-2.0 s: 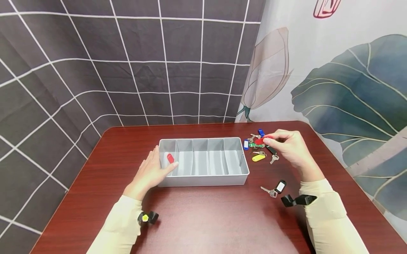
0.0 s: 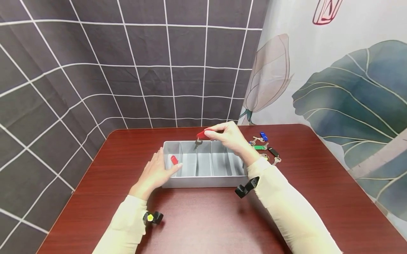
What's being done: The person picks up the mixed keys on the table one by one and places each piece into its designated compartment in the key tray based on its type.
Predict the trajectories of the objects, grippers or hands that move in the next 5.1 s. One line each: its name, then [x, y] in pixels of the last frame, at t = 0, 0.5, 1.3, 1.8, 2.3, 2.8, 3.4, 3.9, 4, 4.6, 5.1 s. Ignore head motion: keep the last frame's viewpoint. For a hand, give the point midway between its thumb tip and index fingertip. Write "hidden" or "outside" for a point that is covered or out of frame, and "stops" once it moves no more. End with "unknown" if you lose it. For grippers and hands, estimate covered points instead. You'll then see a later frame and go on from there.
key with red tag: [202, 135] [187, 138] [174, 139] [172, 142] [173, 148] [175, 152] [173, 159] stops
right hand: [208, 134] [192, 137] [178, 137] [175, 140] [177, 145] [177, 148] [177, 149] [177, 149] [176, 148] [195, 143] [235, 143]

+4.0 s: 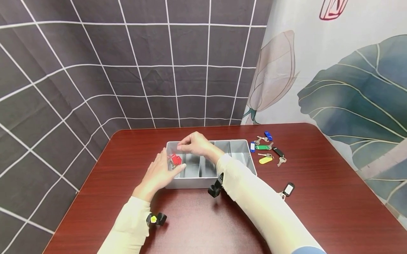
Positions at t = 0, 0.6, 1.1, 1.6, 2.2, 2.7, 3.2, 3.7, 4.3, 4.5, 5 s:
right hand: [179, 148] [198, 144] [238, 144] [264, 140] [276, 134] [282, 133] [284, 140] [283, 143] [279, 148] [277, 150] [274, 153]

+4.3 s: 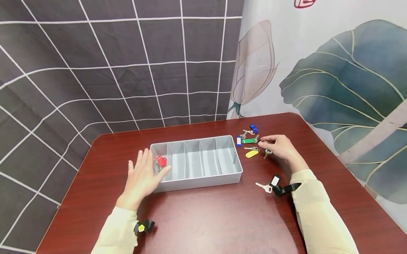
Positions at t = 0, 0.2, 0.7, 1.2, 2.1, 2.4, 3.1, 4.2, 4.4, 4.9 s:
right hand: [263, 142] [262, 143] [259, 147] [258, 148] [260, 150] [259, 151] [257, 151] [257, 146] [257, 144] [255, 139]

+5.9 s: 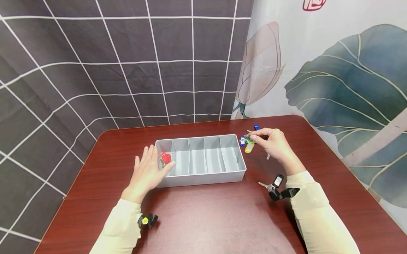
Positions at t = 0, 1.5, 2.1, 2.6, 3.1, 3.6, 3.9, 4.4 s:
key with yellow tag: [249, 146] [225, 149] [209, 151] [194, 151] [185, 157] stops
right hand: [254, 136] [224, 140] [209, 140] [191, 143] [181, 148] [185, 146] stops

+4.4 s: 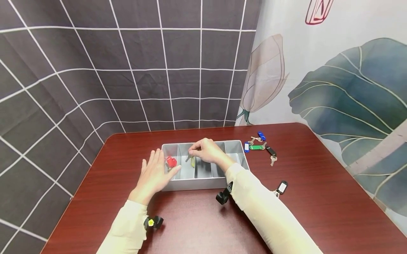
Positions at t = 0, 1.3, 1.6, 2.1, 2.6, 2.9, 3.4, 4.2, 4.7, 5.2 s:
right hand: [191, 153] [190, 153] [191, 153] [210, 152] [244, 151] [267, 153] [283, 162] [287, 174] [286, 179] [284, 182]

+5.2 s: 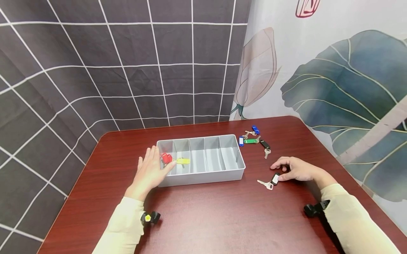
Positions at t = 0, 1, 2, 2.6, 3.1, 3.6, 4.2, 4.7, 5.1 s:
key with black tag and white label: [275, 180] [268, 173] [259, 165] [259, 165] [260, 162] [260, 162] [260, 161] [261, 159] [260, 156]
right hand: [278, 174] [275, 172] [267, 165] [269, 167] [269, 167] [269, 165] [267, 164] [268, 162] [267, 157]

